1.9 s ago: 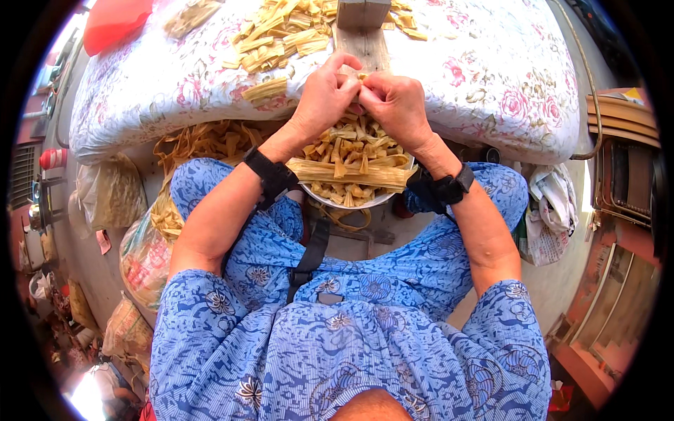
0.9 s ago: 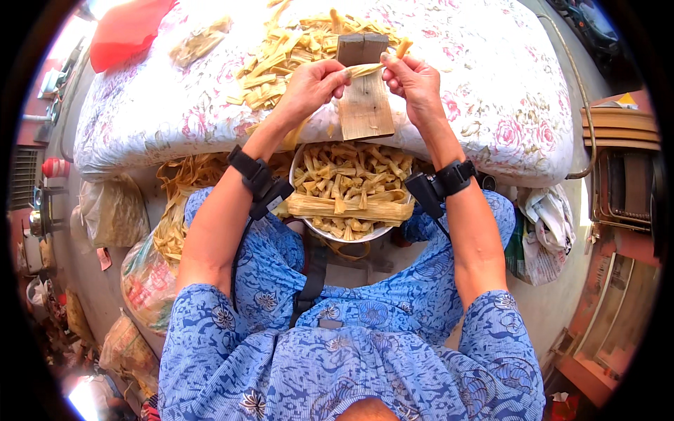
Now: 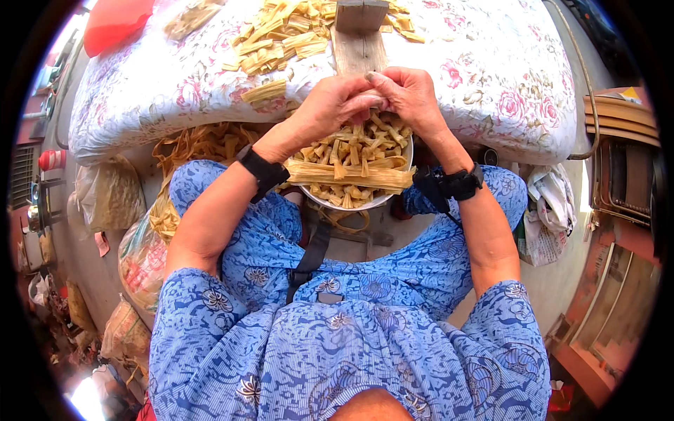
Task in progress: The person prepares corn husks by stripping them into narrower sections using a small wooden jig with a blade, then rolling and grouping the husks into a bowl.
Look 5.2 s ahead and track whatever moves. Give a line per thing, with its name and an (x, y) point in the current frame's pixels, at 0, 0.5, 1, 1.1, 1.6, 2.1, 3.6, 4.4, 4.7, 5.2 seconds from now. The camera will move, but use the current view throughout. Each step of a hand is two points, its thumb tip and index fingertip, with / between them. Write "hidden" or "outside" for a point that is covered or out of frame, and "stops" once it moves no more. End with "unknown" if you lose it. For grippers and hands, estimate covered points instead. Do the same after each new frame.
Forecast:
pale yellow husk strip: (373, 100) (372, 112) (355, 100) (358, 101) (367, 78) (374, 72) (331, 55) (340, 71) (345, 72) (341, 67)
left hand: (371, 98)/(373, 98) (355, 97)/(349, 93) (380, 104)/(376, 114) (380, 103)/(377, 112) (370, 81)/(363, 87) (356, 77)/(363, 92) (346, 65)/(353, 61) (334, 72)/(339, 61) (341, 72)/(344, 61) (330, 59)/(337, 67)
right hand: (373, 74)/(372, 88) (366, 113)/(366, 132) (358, 98)/(355, 93) (359, 97)/(357, 92) (367, 84)/(365, 84) (399, 52)/(394, 52) (334, 71)/(334, 57) (344, 77)/(345, 71) (360, 69)/(350, 70) (359, 60)/(355, 67)

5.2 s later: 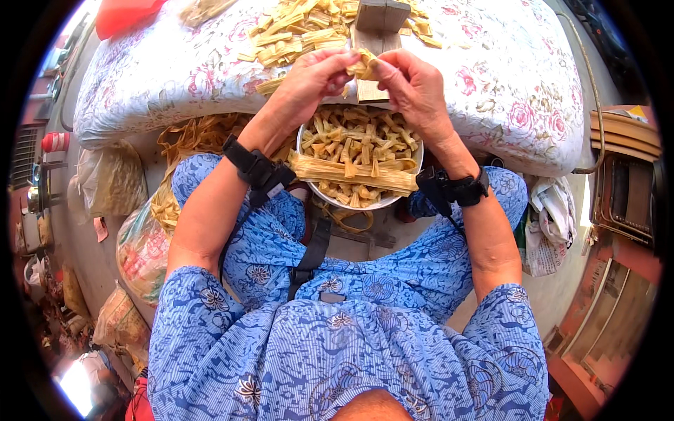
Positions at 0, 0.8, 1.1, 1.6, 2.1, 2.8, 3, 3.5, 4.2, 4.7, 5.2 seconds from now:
pale yellow husk strip: (362, 65) (362, 61) (372, 36) (341, 27) (373, 67) (379, 110) hidden hidden hidden hidden hidden
left hand: (351, 57)/(358, 65) (353, 53)/(350, 57) (359, 31)/(359, 33) (358, 31)/(358, 33) (358, 58)/(373, 63) (367, 114)/(367, 107) (347, 129)/(350, 113) (340, 140)/(349, 129) (349, 136)/(350, 125) (363, 173)/(365, 164) (338, 229)/(336, 227)
right hand: (381, 60)/(375, 67) (398, 66)/(393, 70) (410, 43)/(407, 43) (412, 41)/(410, 43) (402, 79)/(394, 62) (386, 118)/(380, 105) (388, 131)/(383, 114) (390, 154)/(388, 144) (397, 184)/(396, 175) (397, 172)/(400, 164) (393, 180)/(399, 172)

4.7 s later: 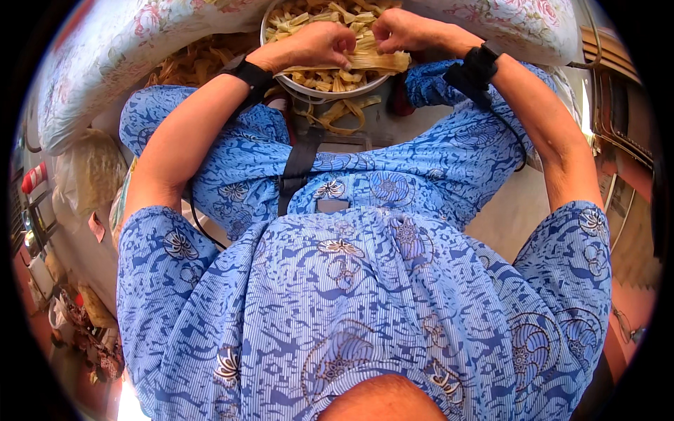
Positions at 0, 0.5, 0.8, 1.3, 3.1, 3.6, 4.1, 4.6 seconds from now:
long pale yellow husk strip: (339, 114) (339, 114) (346, 120) (393, 62) outside outside outside outside
left hand: (343, 61)/(343, 51) (328, 134)/(326, 133) (324, 136)/(324, 134) (344, 95)/(348, 91) outside outside outside outside
right hand: (383, 54)/(384, 47) (379, 63)/(385, 55) (372, 53)/(374, 43) (366, 23)/(355, 19) outside outside outside outside

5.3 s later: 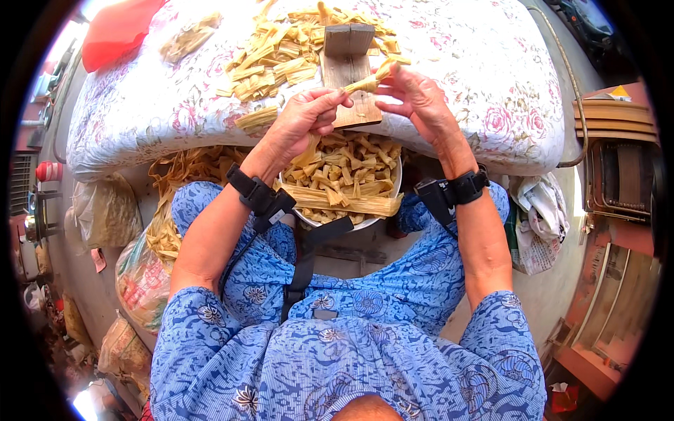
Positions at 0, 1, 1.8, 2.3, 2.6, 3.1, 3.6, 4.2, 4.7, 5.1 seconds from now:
long pale yellow husk strip: (360, 85) (346, 50) (344, 90) (368, 117) (364, 129) (363, 116) (366, 101) (350, 104) (364, 96) (355, 104)
left hand: (343, 92)/(350, 106) (337, 50)/(338, 64) (345, 99)/(346, 96) (359, 120)/(366, 110) (345, 122)/(348, 123) (372, 127)/(379, 146) (351, 101)/(360, 104) (356, 109)/(346, 96) (346, 107)/(352, 118) (341, 108)/(343, 121)
right hand: (390, 72)/(379, 75) (370, 44)/(373, 46) (368, 127)/(376, 111) (370, 98)/(369, 109) (366, 134)/(364, 141) (358, 111)/(350, 100) (354, 107)/(361, 88) (357, 114)/(350, 103) (391, 80)/(382, 77) (365, 91)/(371, 95)

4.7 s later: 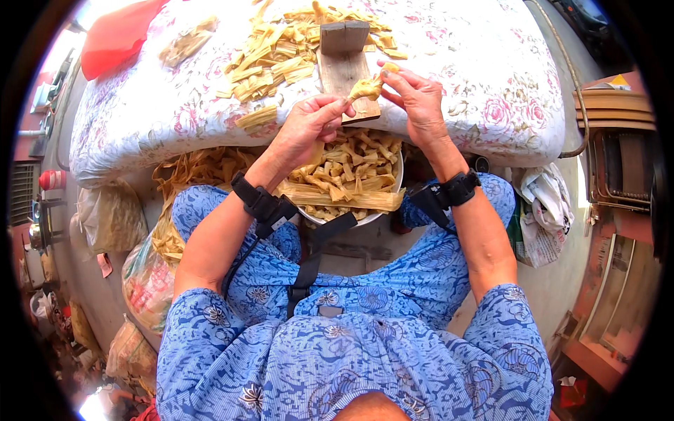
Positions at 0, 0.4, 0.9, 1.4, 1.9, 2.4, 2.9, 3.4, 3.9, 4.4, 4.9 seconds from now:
long pale yellow husk strip: (361, 92) (353, 99) (339, 49) (346, 104) (304, 146) (304, 143) (317, 119) (363, 127) (348, 114) (344, 111) (346, 94)
left hand: (344, 103)/(351, 113) (339, 104)/(342, 116) (324, 53)/(326, 62) (335, 103)/(336, 109) (263, 120)/(260, 106) (274, 74)/(263, 42) (307, 58)/(306, 43) (341, 127)/(342, 124) (337, 102)/(339, 111) (356, 112)/(361, 116) (339, 85)/(349, 92)
right hand: (387, 74)/(379, 72) (363, 86)/(369, 90) (364, 44)/(369, 52) (368, 101)/(373, 87) (355, 132)/(353, 126) (350, 136)/(350, 130) (360, 112)/(359, 108) (363, 95)/(359, 106) (355, 118)/(335, 141) (347, 115)/(344, 103) (351, 92)/(353, 99)

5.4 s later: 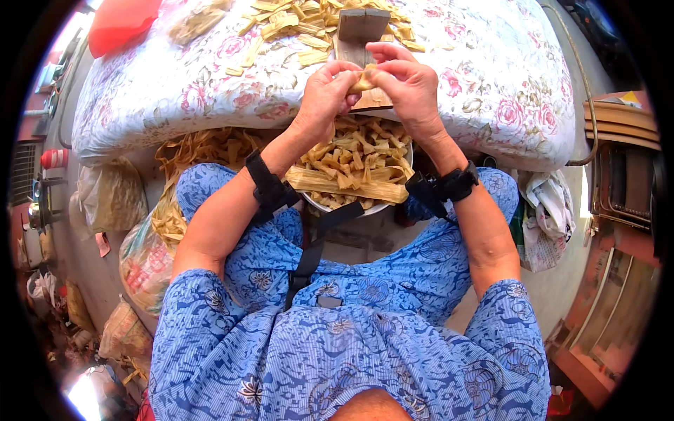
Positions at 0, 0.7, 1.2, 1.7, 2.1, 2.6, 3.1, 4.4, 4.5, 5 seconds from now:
long pale yellow husk strip: (362, 82) (361, 67) (307, 87) (370, 95) (378, 110) (361, 93) (366, 79) (363, 74) (365, 65) (340, 47)
left hand: (359, 70)/(360, 74) (351, 66)/(353, 80) (334, 50)/(337, 56) (365, 101)/(364, 98) (372, 107)/(373, 98) (369, 98)/(373, 109) (356, 71)/(362, 82) (355, 75)/(358, 87) (353, 64)/(357, 74) (340, 51)/(341, 54)
right hand: (376, 71)/(373, 68) (380, 54)/(383, 61) (376, 49)/(378, 53) (382, 90)/(378, 87) (372, 93)/(373, 116) (366, 87)/(352, 84) (369, 83)/(373, 80) (380, 64)/(380, 70) (385, 53)/(385, 59) (372, 57)/(376, 62)

